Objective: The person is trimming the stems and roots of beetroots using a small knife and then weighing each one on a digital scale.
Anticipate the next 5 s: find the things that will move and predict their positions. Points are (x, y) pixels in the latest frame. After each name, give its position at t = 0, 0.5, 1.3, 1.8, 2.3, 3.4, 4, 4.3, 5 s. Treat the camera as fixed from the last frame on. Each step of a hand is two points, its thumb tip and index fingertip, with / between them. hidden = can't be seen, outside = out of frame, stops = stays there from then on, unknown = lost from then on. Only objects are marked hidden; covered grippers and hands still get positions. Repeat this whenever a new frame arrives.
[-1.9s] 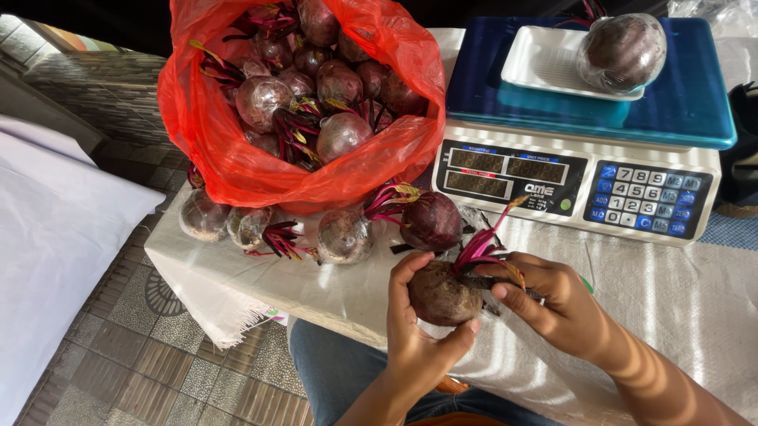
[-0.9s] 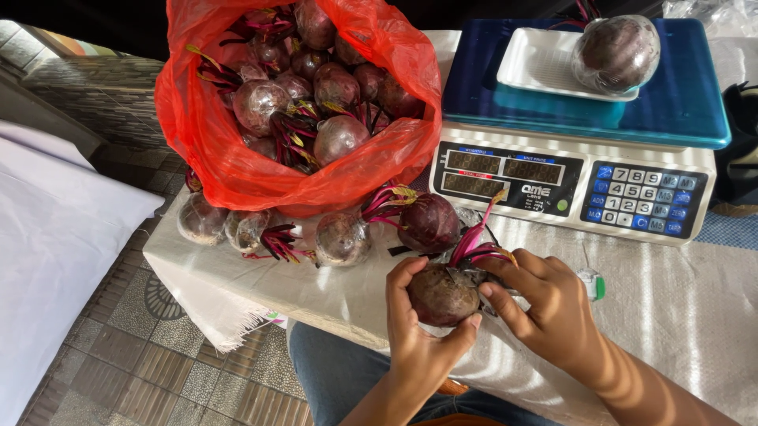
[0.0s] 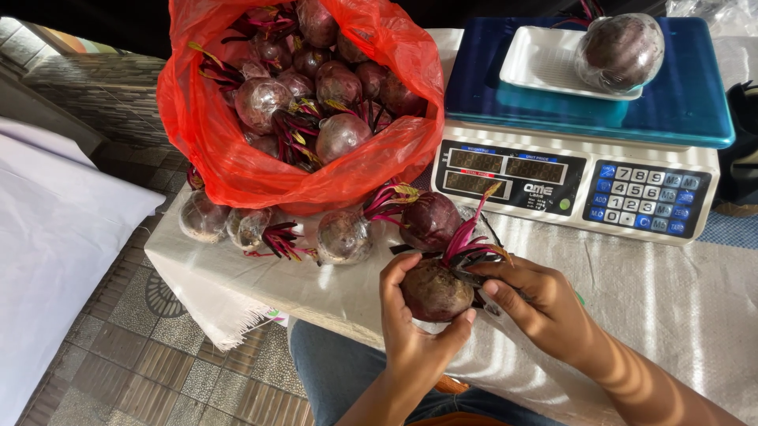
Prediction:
beetroot with bright pink stems: (437, 290) (442, 291) (433, 288) (454, 302) (461, 308) (412, 295) (536, 45) (554, 35) (555, 51)
small knife with clear and green handle: (515, 289) (529, 285) (575, 252) (524, 277) (529, 279) (518, 281) (562, 232) (561, 233) (581, 252)
left hand: (471, 311)/(417, 258) (478, 311)/(421, 258) (460, 319)/(409, 256) (431, 307)/(454, 263) (436, 294)/(473, 276) (377, 280)/(449, 280) (587, 47)/(521, 22) (596, 14)/(535, 24) (579, 5)/outside
right hand: (489, 288)/(469, 271) (485, 284)/(480, 262) (616, 246)/(574, 222) (503, 297)/(513, 299) (493, 291)/(485, 272) (491, 291)/(488, 274) (532, 237)/(535, 224) (535, 239)/(535, 227) (555, 242)/(552, 231)

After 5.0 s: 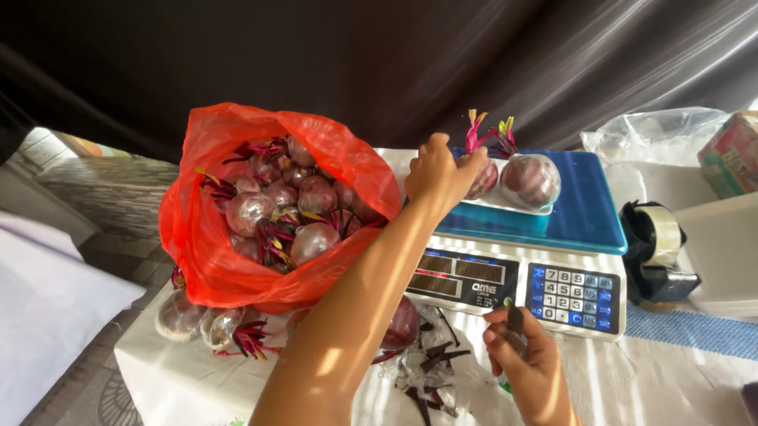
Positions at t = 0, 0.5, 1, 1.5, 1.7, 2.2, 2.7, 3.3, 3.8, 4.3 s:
large dark beetroot: (531, 181) (535, 180) (544, 175) (544, 179) (552, 168) (472, 299) (424, 376) (433, 390) (446, 381) (414, 374)
small knife with clear and green handle: (512, 343) (533, 339) (542, 341) (546, 342) (550, 337) (524, 355) (483, 379) (494, 364) (500, 373) (505, 375)
clear plastic cling wrap: (533, 183) (540, 182) (551, 176) (549, 180) (557, 169) (473, 301) (426, 377) (435, 390) (455, 382) (455, 379)
left hand: (481, 151)/(444, 142) (536, 176)/(530, 144) (568, 210)/(525, 150) (565, 213)/(532, 158) (569, 204)/(545, 142) (487, 358)/(462, 261) (383, 405)/(421, 340) (389, 389)/(443, 364) (433, 418)/(432, 352) (354, 372)/(405, 340)
right hand: (489, 334)/(486, 323) (514, 325)/(516, 313) (524, 325)/(528, 315) (527, 326)/(531, 316) (530, 319)/(535, 312) (517, 327)/(498, 317) (458, 377)/(448, 340) (472, 354)/(470, 356) (483, 342)/(480, 347) (498, 340)/(494, 341)

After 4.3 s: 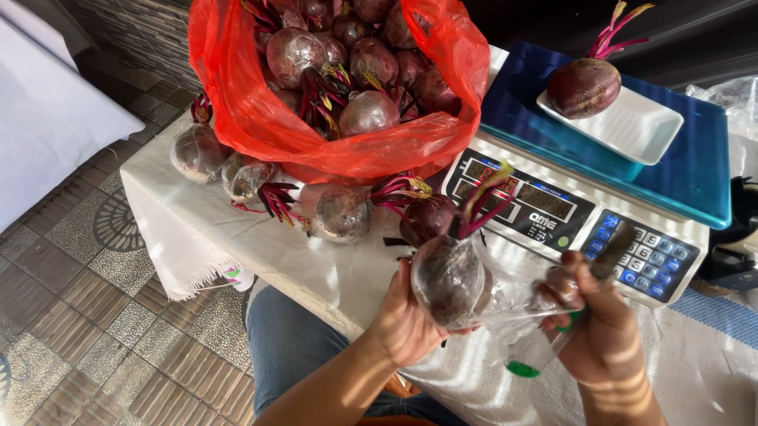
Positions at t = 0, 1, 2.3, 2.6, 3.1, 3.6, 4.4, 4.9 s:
large dark beetroot: (451, 280) (425, 260) (487, 275) (569, 251) (606, 234) (595, 237) (598, 235) (603, 232)
small knife with clear and green handle: (573, 308) (545, 318) (534, 306) (578, 307) (593, 294) (589, 294) (595, 293) (596, 290)
clear plastic cling wrap: (495, 296) (465, 293) (445, 295) (418, 239) (422, 213) (419, 227) (370, 108) (333, 108)
red plastic bag of beetroots: (338, 77) (338, 77) (338, 77) (338, 77) (338, 77) (338, 77) (348, 43) (351, 39)
left hand: (404, 262)/(465, 245) (385, 258)/(434, 231) (441, 270)/(450, 230) (444, 246)/(409, 203) (431, 244)/(436, 240) (432, 249)/(449, 237) (376, 111)/(371, 97) (361, 90)/(337, 75)
right hand: (578, 274)/(572, 273) (546, 284)/(542, 283) (490, 316)/(506, 255) (608, 273)/(563, 263) (647, 252)/(592, 231) (633, 255)/(592, 243) (636, 254)/(593, 245) (637, 251)/(603, 244)

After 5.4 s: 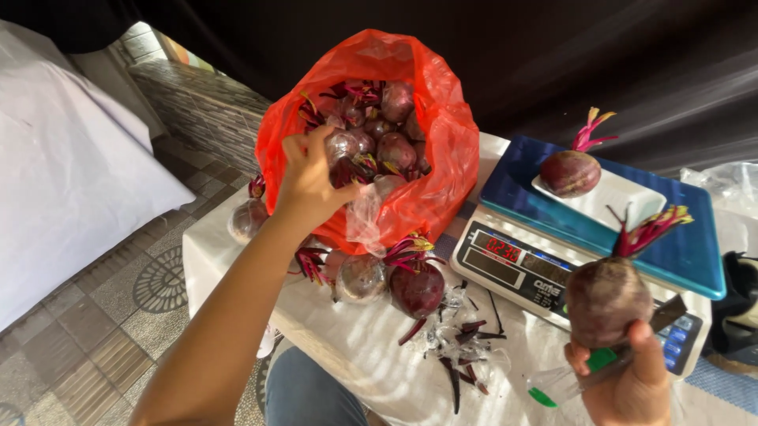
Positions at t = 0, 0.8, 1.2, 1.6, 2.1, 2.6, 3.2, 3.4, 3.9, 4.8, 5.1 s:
large dark beetroot: (608, 303) (487, 321) (469, 339) (476, 350) (474, 351) (472, 351) (477, 351) (475, 355) (480, 356) (469, 343) (467, 343)
small knife with clear and green handle: (606, 357) (566, 361) (539, 359) (536, 357) (532, 357) (529, 359) (529, 356) (526, 356) (526, 352) (523, 356) (535, 356)
left hand: (361, 190)/(328, 129) (483, 317)/(488, 296) (482, 359)/(467, 309) (492, 376)/(476, 315) (486, 376)/(477, 318) (486, 379)/(476, 317) (501, 387)/(470, 313) (497, 388)/(473, 317) (499, 388)/(475, 322) (492, 371)/(462, 308) (487, 369)/(462, 311)
right hand: (638, 327)/(606, 303) (591, 356)/(543, 316) (534, 361)/(520, 348) (541, 364)/(531, 342) (532, 364)/(516, 346) (531, 368)/(516, 345) (529, 363)/(523, 364) (528, 363)/(516, 352) (526, 358)/(513, 347) (521, 361)/(520, 331) (525, 361)/(524, 337)

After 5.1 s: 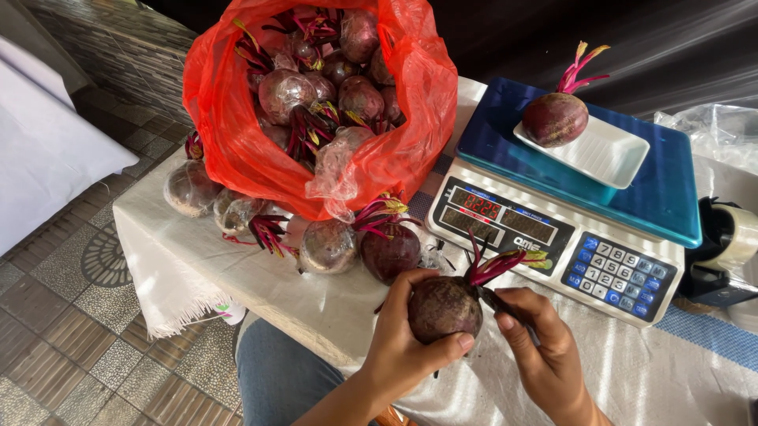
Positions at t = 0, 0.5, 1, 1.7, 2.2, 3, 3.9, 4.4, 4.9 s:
large dark beetroot: (445, 311) (428, 304) (442, 317) (441, 322) (446, 336) (441, 308) (437, 318) (440, 314) (446, 315)
small knife with clear and green handle: (514, 317) (518, 324) (513, 327) (512, 329) (513, 330) (518, 332) (501, 350) (511, 332) (517, 325)
left hand: (467, 339)/(438, 277) (409, 293)/(424, 261) (456, 344)/(442, 276) (456, 345)/(445, 284) (443, 330)/(455, 303) (400, 283)/(441, 273) (425, 339)/(439, 270) (455, 354)/(439, 277) (468, 357)/(438, 275)
right hand: (504, 323)/(503, 298) (517, 327)/(515, 270) (509, 332)/(494, 308) (502, 334)/(494, 321) (500, 337)/(497, 323) (501, 333)/(492, 310) (506, 341)/(472, 301) (504, 335)/(486, 293) (504, 324)/(490, 303)

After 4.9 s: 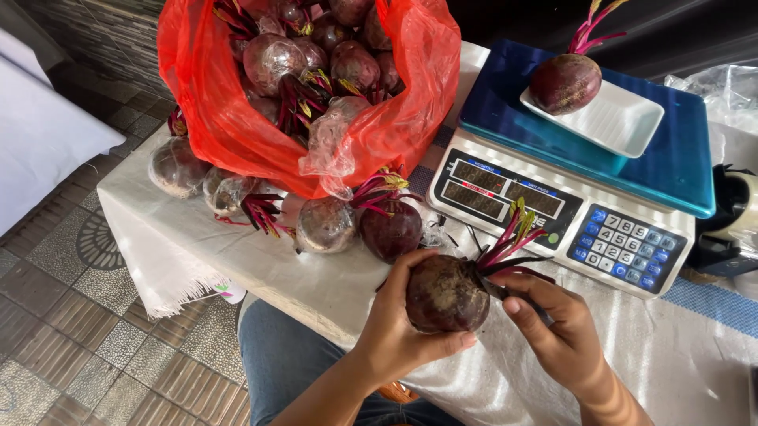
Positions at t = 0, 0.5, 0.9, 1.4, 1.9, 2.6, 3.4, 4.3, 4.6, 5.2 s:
large dark beetroot: (448, 296) (446, 300) (450, 299) (449, 303) (413, 265) (401, 269) (655, 108) (627, 103) stops
small knife with clear and green handle: (521, 303) (523, 308) (519, 305) (516, 299) (523, 315) (514, 287) (497, 297) stops
left hand: (472, 339)/(439, 254) (468, 344)/(441, 258) (469, 343)/(440, 258) (465, 345)/(448, 269) (434, 283)/(394, 237) (436, 307)/(383, 236) (407, 311)/(408, 294) stops
right hand: (508, 302)/(493, 281) (504, 306)/(486, 287) (504, 305)/(489, 286) (497, 302)/(497, 289) (482, 319)/(473, 295) (462, 314)/(466, 290) (640, 97)/(662, 97) (634, 65)/(679, 72) (644, 63)/(685, 71) (632, 82)/(679, 73)

